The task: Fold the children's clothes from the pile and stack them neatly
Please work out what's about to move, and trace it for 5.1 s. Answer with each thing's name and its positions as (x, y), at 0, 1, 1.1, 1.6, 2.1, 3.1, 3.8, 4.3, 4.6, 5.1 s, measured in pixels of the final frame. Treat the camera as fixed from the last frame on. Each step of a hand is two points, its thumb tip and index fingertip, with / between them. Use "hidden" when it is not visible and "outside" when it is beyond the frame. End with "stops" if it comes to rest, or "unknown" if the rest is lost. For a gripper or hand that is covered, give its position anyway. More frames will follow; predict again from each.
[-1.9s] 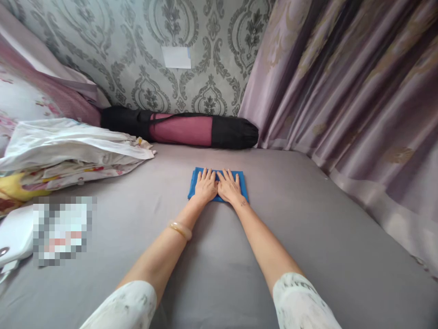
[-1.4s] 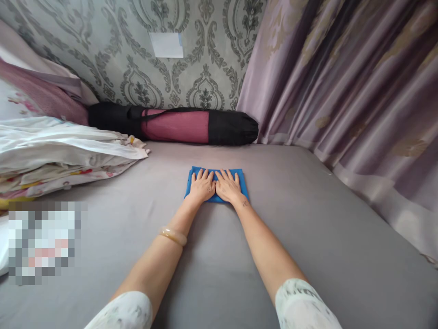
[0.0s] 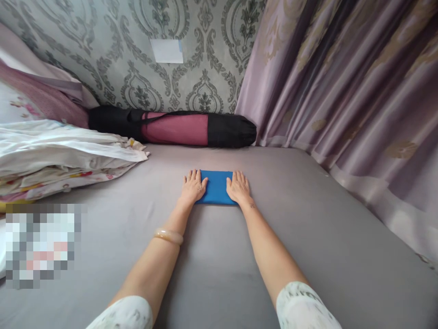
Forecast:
left hand: (206, 178)/(199, 171) (216, 186)/(207, 176) (215, 186)/(207, 176) (214, 183)/(207, 174) (214, 181)/(211, 173) (211, 179)/(207, 172) (207, 178)/(200, 171) (209, 185)/(199, 175) (215, 189)/(206, 179) (207, 175)/(205, 173)
right hand: (229, 178)/(235, 172) (220, 184)/(226, 175) (221, 184)/(226, 175) (218, 185)/(219, 175) (217, 184)/(217, 175) (220, 180)/(221, 172) (227, 178)/(231, 172) (226, 185)/(233, 176) (219, 190)/(225, 180) (227, 177)/(227, 179)

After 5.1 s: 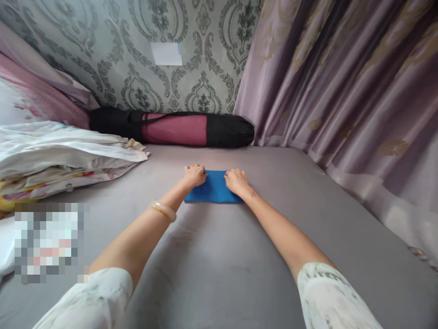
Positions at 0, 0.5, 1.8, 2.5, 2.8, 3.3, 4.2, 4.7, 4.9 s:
folded blue garment: (215, 186) (215, 187) (218, 162) (215, 199) stops
left hand: (207, 174)/(204, 172) (203, 173)/(200, 173) (190, 153)/(197, 148) (181, 214)/(197, 212) (187, 203)/(196, 204) (217, 194)/(213, 182) (214, 190)/(213, 180) (212, 189)/(205, 178) (212, 189)/(205, 179)
right hand: (226, 176)/(226, 177) (230, 173)/(229, 171) (250, 161)/(241, 158) (248, 215)/(228, 208) (240, 207)/(227, 207) (220, 195)/(217, 183) (216, 193)/(213, 181) (220, 191)/(221, 179) (220, 191)/(221, 179)

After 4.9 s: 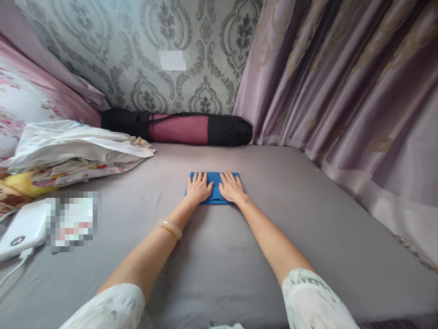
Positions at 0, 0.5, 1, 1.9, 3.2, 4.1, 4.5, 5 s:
left hand: (213, 182)/(207, 173) (205, 182)/(197, 174) (213, 188)/(202, 177) (189, 183)/(192, 177) (169, 180)/(177, 177) (211, 182)/(209, 174) (212, 182)/(207, 173) (208, 182)/(201, 173)
right hand: (220, 184)/(221, 173) (229, 182)/(232, 174) (221, 185)/(224, 175) (207, 181)/(211, 172) (184, 184)/(188, 174) (213, 184)/(212, 174) (222, 180)/(225, 172) (228, 180)/(232, 172)

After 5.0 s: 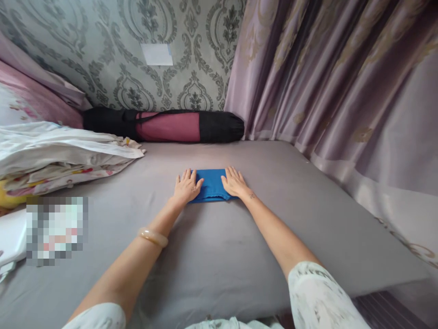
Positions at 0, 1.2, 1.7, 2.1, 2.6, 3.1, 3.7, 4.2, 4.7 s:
folded blue garment: (211, 186) (209, 185) (211, 187) (223, 185) (297, 192) (324, 198) (320, 200) (319, 199) (328, 199)
left hand: (202, 180)/(195, 171) (187, 183)/(183, 187) unknown
right hand: (222, 177)/(226, 169) (231, 179)/(231, 183) (230, 179)/(233, 184) (241, 179)/(241, 181) (316, 185)/(315, 186) (351, 187)/(347, 189) (346, 193)/(341, 193) (344, 193)/(339, 191) (326, 190)/(332, 188)

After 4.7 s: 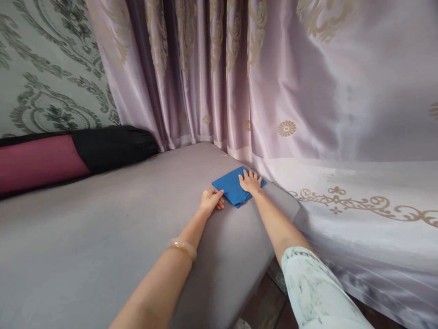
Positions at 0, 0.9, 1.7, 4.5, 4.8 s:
folded blue garment: (237, 186) (201, 192) stops
left hand: (223, 191)/(222, 197) (127, 219)/(127, 213) (118, 224)/(122, 215) unknown
right hand: (241, 175)/(245, 170) (223, 184)/(226, 177) (213, 192)/(213, 184) (98, 244)/(105, 226) (98, 244)/(105, 226)

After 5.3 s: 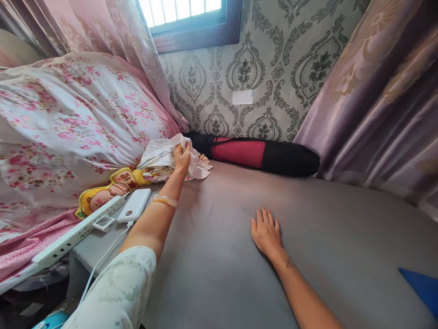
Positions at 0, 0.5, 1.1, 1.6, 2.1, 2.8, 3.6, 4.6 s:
small white shirt: (185, 156) (208, 163) (255, 177) (279, 196) (294, 211) (313, 235) (302, 236) (308, 240)
right hand: (254, 220)/(258, 211) (257, 220)/(259, 209) (278, 201)/(274, 193) (287, 199)/(287, 185) (329, 197)/(324, 191) (345, 211)/(341, 205) (339, 215)/(324, 206) (328, 208)/(324, 204)

